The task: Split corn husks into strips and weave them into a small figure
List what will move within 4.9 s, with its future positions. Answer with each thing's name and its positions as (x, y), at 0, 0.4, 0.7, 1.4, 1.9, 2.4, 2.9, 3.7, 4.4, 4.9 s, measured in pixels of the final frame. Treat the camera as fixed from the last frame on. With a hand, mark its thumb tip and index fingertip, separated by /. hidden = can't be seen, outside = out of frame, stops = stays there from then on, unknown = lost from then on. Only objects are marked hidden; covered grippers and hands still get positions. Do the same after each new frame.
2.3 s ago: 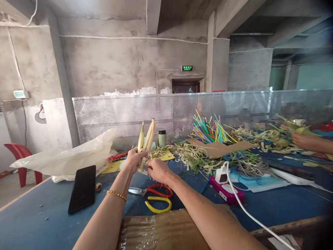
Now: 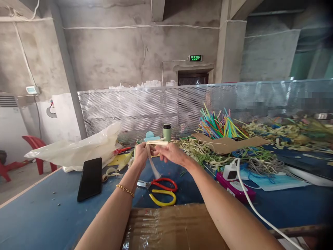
woven corn husk strips: (149, 145) (158, 146) (162, 146) stops
left hand: (153, 143)/(154, 147) (160, 150)/(162, 154) (168, 152)/(167, 151) (168, 151)/(167, 152) (167, 150)/(167, 152) (167, 149)/(165, 150) (165, 148)/(163, 151) (165, 147)/(166, 150) (164, 147)/(162, 150) (164, 148)/(161, 151)
right hand: (157, 146)/(158, 156) (159, 142)/(160, 145) (163, 140)/(167, 146) (165, 145)/(166, 148) (164, 144)/(166, 147) (165, 143)/(167, 146) (168, 138)/(169, 143) (163, 141)/(164, 144) (160, 145)/(164, 148) (161, 145)/(163, 147)

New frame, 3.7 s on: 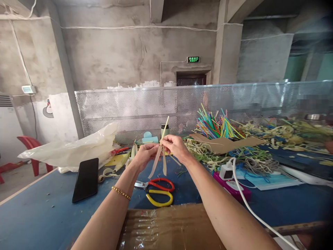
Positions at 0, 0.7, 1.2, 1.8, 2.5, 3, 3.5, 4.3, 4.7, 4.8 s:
left hand: (162, 147)/(163, 150) (162, 147)/(159, 150) (161, 148)/(159, 151) (163, 148)/(159, 151) (163, 152)/(159, 156) (161, 148)/(157, 150) (160, 146)/(159, 149) (159, 146)/(158, 152) (161, 145)/(159, 148) (160, 145)/(158, 147)
right hand: (161, 141)/(162, 144) (158, 145)/(162, 148) (158, 145)/(161, 147) (159, 145)/(162, 146) (159, 144)/(161, 144) (159, 143)/(160, 144) (161, 142)/(161, 141) (157, 144)/(158, 146) (156, 143)/(157, 147) (154, 143)/(155, 148)

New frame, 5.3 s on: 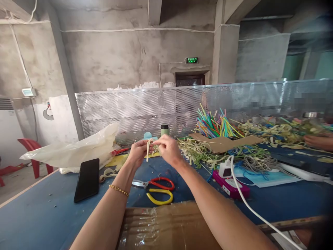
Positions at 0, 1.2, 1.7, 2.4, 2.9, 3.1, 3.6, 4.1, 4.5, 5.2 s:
woven corn husk strips: (150, 144) (157, 144) (156, 145) (155, 149) (156, 151) (155, 152) (156, 150) (157, 148) (155, 146) (155, 143)
left hand: (154, 145)/(153, 143) (157, 144)/(157, 147) (157, 144)/(156, 147) (156, 149)/(154, 153) (158, 150)/(155, 155) (158, 151)/(155, 155) (157, 148)/(155, 151) (158, 147)/(154, 148) (156, 146)/(153, 143) (157, 143)/(155, 145)
right hand: (162, 143)/(155, 143) (161, 136)/(162, 144) (155, 144)/(159, 148) (156, 149)/(158, 152) (157, 151)/(157, 152) (157, 151)/(159, 153) (157, 148)/(160, 149) (159, 147)/(162, 149) (157, 146)/(159, 148) (153, 144)/(157, 149)

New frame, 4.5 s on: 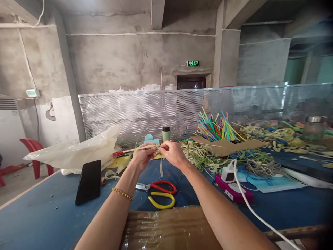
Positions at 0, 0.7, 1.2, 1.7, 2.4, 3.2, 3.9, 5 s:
woven corn husk strips: (158, 148) (158, 146) (158, 144) (157, 144) (156, 143) (161, 145) (159, 144) (162, 154)
left hand: (158, 148)/(155, 146) (159, 146)/(158, 147) (160, 145)/(160, 145) (161, 146)/(160, 147) (158, 143)/(157, 144) (162, 147)/(162, 148) (159, 145)/(157, 150) (163, 155)/(162, 158)
right hand: (159, 148)/(161, 150) (155, 146)/(159, 152) (165, 137)/(165, 145) (158, 143)/(161, 149) (157, 142)/(160, 149) (163, 139)/(163, 145) (163, 141)/(163, 145) (172, 135)/(176, 141)

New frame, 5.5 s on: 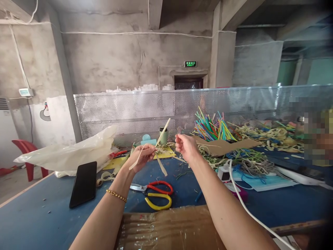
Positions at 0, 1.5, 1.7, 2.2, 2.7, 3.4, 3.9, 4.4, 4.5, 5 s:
right hand: (177, 135)/(177, 137) (159, 146)/(162, 150) (160, 146)/(161, 148) (160, 147)/(159, 148) (159, 147)/(160, 151) (161, 144)/(166, 149) (161, 144)/(162, 149) (161, 145)/(162, 148) (161, 146)/(162, 146) (162, 149)/(162, 150)

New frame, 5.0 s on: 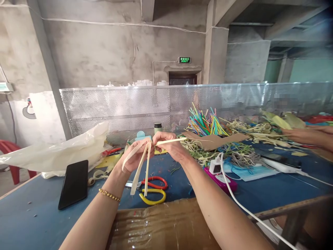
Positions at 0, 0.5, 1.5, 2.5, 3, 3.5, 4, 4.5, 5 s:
left hand: (151, 146)/(148, 149) (151, 142)/(149, 145) (149, 137)/(158, 144) (157, 148)/(158, 151) (156, 150)/(155, 153) (154, 149)/(152, 151) (156, 151)/(155, 151) (156, 148)/(152, 151) (156, 148)/(153, 150)
right hand: (156, 144)/(155, 145) (167, 135)/(161, 134) (154, 140)/(158, 145) (154, 143)/(156, 147) (151, 148)/(153, 148) (150, 148)/(156, 152) (151, 144)/(156, 147) stops

